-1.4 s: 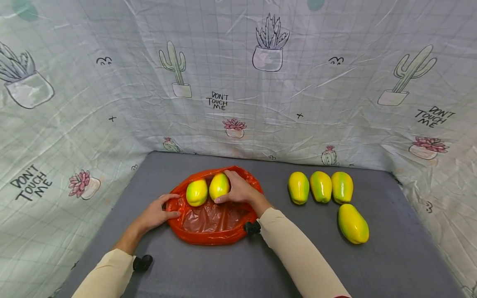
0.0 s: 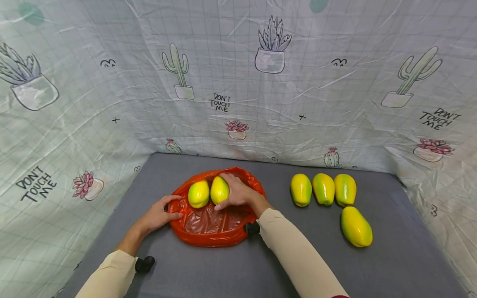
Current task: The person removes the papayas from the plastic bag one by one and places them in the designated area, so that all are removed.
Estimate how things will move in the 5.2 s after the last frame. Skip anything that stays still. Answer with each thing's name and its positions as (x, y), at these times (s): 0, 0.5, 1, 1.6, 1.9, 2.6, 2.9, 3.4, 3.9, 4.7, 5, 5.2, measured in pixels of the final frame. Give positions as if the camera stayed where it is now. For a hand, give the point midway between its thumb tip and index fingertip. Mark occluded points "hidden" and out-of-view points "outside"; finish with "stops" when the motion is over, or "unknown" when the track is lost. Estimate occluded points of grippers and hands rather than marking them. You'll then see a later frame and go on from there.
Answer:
yellow-green papaya: (220, 190) (220, 189) (222, 190) (229, 192) (232, 193) (237, 194) (241, 193) (245, 192) (252, 191) (261, 192) (266, 192) (269, 194)
right hand: (215, 190) (215, 190) (216, 191) (224, 193) (227, 193) (231, 194) (235, 193) (240, 192) (247, 191) (256, 192) (261, 193) (263, 193)

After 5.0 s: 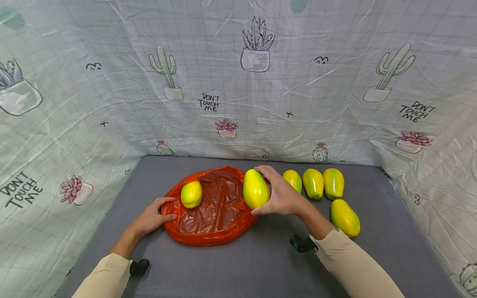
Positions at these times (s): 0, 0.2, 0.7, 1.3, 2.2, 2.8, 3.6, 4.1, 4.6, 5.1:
yellow-green papaya: (256, 189) (259, 190) (267, 190) (276, 192) (289, 195) (295, 195) (302, 198) (310, 202) (315, 204) (320, 207)
right hand: (251, 189) (254, 190) (262, 191) (271, 193) (285, 196) (291, 196) (298, 198) (305, 202) (310, 204) (316, 207)

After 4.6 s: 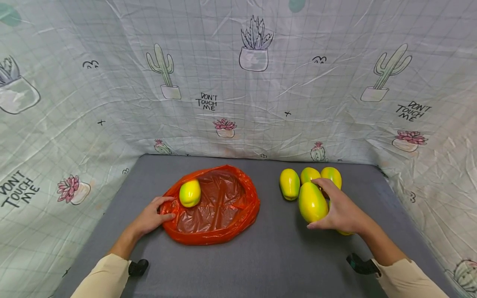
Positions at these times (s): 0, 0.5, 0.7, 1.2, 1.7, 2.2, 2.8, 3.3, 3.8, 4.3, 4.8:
yellow-green papaya: (313, 203) (318, 206) (320, 206) (325, 207) (328, 208) (327, 210) (325, 211) (324, 212) (322, 213) stops
right hand: (308, 203) (314, 206) (317, 205) (320, 207) (323, 208) (323, 209) (321, 210) (321, 211) (320, 212) (318, 213) (316, 215)

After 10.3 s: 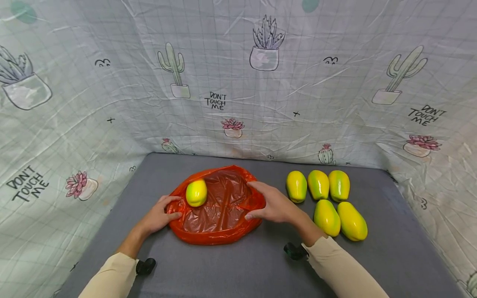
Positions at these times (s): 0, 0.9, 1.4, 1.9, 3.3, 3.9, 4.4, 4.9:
right hand: (245, 199) (230, 196) (223, 191) (208, 188) (196, 190) (191, 196) stops

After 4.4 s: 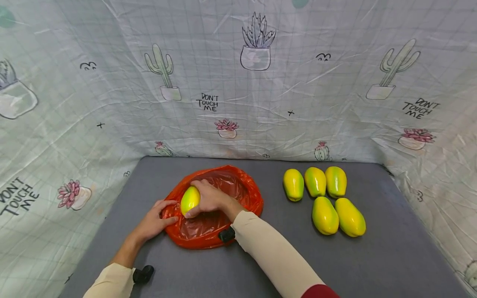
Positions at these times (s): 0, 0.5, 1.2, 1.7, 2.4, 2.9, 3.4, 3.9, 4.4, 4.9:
yellow-green papaya: (191, 201) (193, 203) (199, 204) (206, 204) (216, 204) (224, 206) (233, 207) (241, 209) (247, 210) (254, 211)
right hand: (186, 199) (189, 201) (194, 203) (200, 202) (211, 203) (219, 204) (227, 206) (234, 208) (240, 209) (248, 209)

